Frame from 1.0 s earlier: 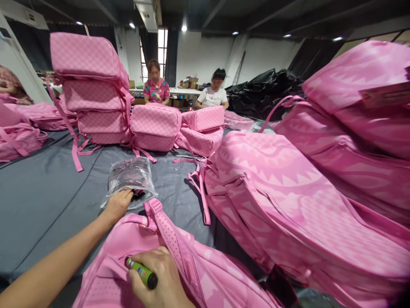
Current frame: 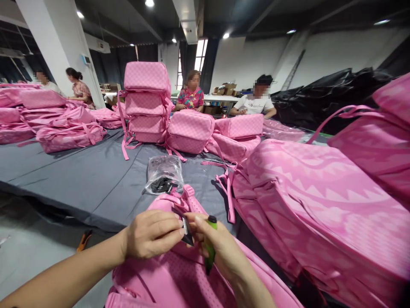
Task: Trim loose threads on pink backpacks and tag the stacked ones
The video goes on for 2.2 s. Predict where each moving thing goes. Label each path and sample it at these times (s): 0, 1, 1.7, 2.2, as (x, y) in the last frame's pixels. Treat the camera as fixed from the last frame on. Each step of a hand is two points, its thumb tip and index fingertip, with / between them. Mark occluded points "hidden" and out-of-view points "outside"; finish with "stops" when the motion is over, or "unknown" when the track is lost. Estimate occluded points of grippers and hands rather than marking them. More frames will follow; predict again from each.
green thread trimming pen: (211, 242) (179, 229) (158, 217) (160, 215)
pink patterned backpack: (186, 265) (176, 258) (172, 247) (174, 249)
small black tag: (186, 229) (168, 227) hidden hidden
left hand: (175, 235)/(182, 235) (155, 230)/(150, 207) (151, 232)/(149, 210) (150, 230)/(149, 211)
right hand: (194, 216)/(185, 216) (174, 226)/(170, 227) (154, 224)/(153, 224) (154, 220)/(151, 218)

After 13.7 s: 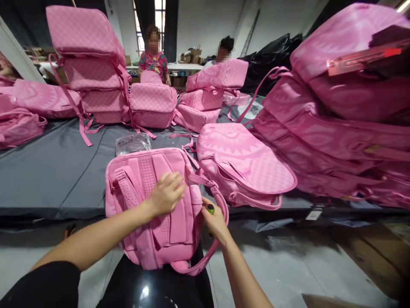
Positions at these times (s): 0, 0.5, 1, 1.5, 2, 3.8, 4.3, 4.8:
green thread trimming pen: (209, 208) (213, 209) (208, 212) (222, 215) (213, 204) (208, 204) (229, 228) (178, 218)
pink patterned backpack: (157, 208) (164, 210) (163, 210) (163, 206) (161, 205) (165, 216) (158, 228) (171, 237)
left hand: (181, 195)/(183, 187) (182, 182)/(174, 177) (190, 188)/(180, 183) (185, 199)/(182, 185) (185, 204)/(184, 196) (187, 203)/(185, 196) (179, 216)/(170, 207) (150, 184)/(152, 177)
right hand: (202, 207)/(196, 197) (200, 209)/(203, 214) (201, 208)/(202, 211) (218, 202)/(216, 198) (200, 196)/(202, 201) (195, 200)/(196, 202) (197, 214)/(197, 194) (171, 212)/(163, 201)

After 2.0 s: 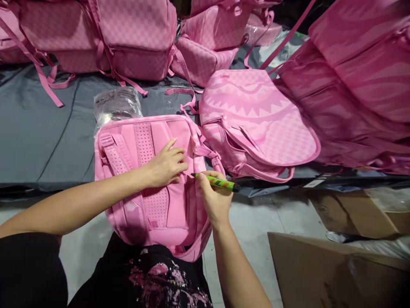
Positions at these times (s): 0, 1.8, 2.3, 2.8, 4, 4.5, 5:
green thread trimming pen: (217, 181) (209, 180) (253, 240) (171, 201) (163, 187) (167, 148) (167, 155)
pink patterned backpack: (152, 181) (157, 192) (143, 222) (163, 221) (160, 210) (165, 201) (164, 197)
left hand: (181, 179)/(181, 170) (184, 178)/(182, 169) (172, 208)/(160, 193) (133, 159)/(137, 149) (149, 168)/(156, 135) (150, 163)/(157, 134) (151, 165)/(160, 137)
right hand: (201, 172)/(202, 176) (193, 176)/(194, 177) (198, 215)/(200, 181) (163, 192)/(152, 182) (155, 183)/(153, 172) (161, 167)/(162, 141) (164, 165)/(161, 141)

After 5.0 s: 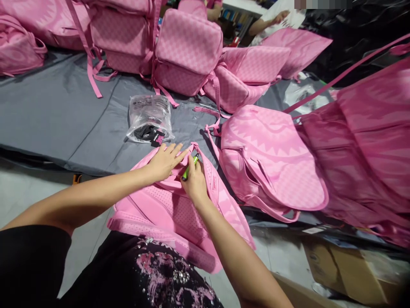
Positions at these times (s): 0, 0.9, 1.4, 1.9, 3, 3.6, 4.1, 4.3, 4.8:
green thread trimming pen: (190, 169) (186, 178) (184, 182) (183, 183) (172, 181) (176, 183) (173, 181) (170, 178) (171, 178)
pink patterned backpack: (179, 205) (180, 206) (178, 202) (176, 204) (182, 208) (186, 207) stops
left hand: (173, 173)/(188, 151) (175, 169)/(184, 150) (174, 168)/(185, 150) (175, 168)/(184, 150) (158, 172)/(176, 144) (156, 166)/(177, 145) stops
right hand: (185, 176)/(189, 155) (181, 181)/(179, 179) (181, 183)/(179, 178) (180, 183)/(178, 179) (169, 180)/(167, 174) (170, 181)/(168, 175) (166, 179)/(165, 171) stops

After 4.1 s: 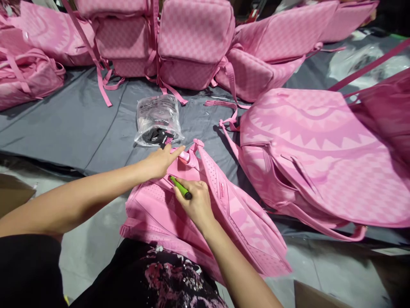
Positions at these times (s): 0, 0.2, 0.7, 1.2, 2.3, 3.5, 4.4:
green thread trimming pen: (181, 187) (178, 185) (178, 184) (179, 184) hidden (195, 178) (163, 173)
pink patterned backpack: (199, 216) (201, 215) (201, 215) (199, 223) (172, 194) (175, 231) (165, 209)
small black tag: hidden hidden hidden hidden (168, 141) (179, 174) hidden
left hand: (164, 169)/(183, 147) (163, 169)/(183, 147) (163, 168)/(183, 147) (164, 165)/(184, 147) (161, 171)/(182, 147) (153, 182)/(147, 161) (157, 183)/(152, 165)
right hand: (173, 186)/(172, 177) (173, 186)/(170, 178) (173, 186)/(169, 178) (171, 184)/(168, 177) (173, 141)/(174, 143) (195, 179)/(187, 174) (161, 176)/(157, 179)

